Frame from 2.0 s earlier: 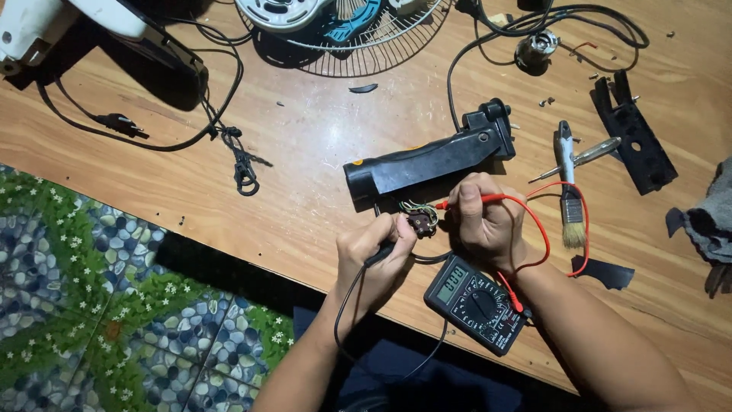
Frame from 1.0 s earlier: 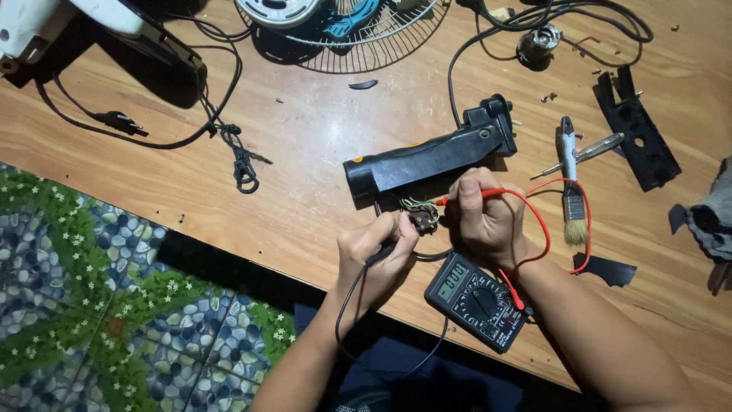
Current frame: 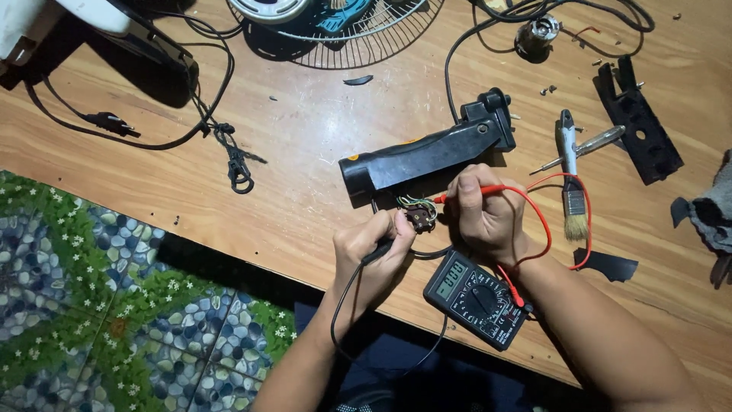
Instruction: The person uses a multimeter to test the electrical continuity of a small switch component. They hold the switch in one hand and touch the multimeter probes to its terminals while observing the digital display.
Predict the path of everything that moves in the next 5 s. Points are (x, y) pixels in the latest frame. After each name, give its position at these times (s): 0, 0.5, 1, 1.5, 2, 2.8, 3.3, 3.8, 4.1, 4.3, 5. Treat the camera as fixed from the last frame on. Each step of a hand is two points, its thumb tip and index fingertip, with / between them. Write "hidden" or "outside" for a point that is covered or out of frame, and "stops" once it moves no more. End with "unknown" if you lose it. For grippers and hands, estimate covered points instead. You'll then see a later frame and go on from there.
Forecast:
small brown wired switch: (420, 219) (421, 218) (421, 217) (421, 217) (420, 217) (422, 221) (424, 224) (425, 222) (424, 221) (428, 220) (423, 233)
right hand: (467, 171)/(450, 197) (471, 173)/(454, 199) (467, 170)/(452, 197) (464, 172)/(452, 200) (461, 173)/(449, 202) (465, 176)/(450, 202) (463, 178)/(452, 204) (460, 175)/(453, 203) (461, 176)/(452, 201) (467, 173)/(456, 198) (466, 186)/(454, 210)

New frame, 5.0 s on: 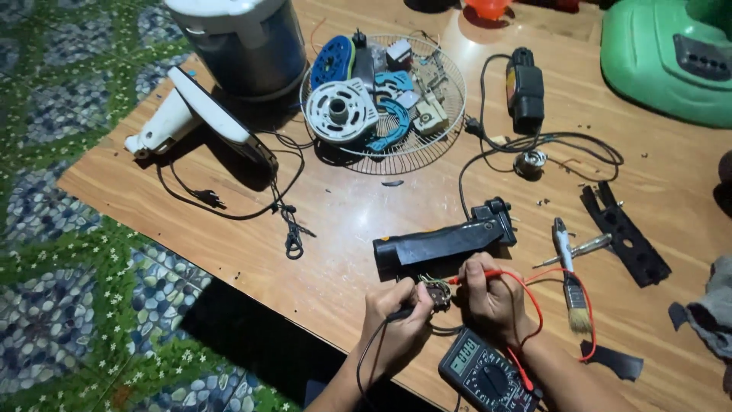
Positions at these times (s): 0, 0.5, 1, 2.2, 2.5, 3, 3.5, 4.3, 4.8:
left hand: (422, 285)/(406, 315) (420, 280)/(403, 308) (420, 279)/(400, 304) stops

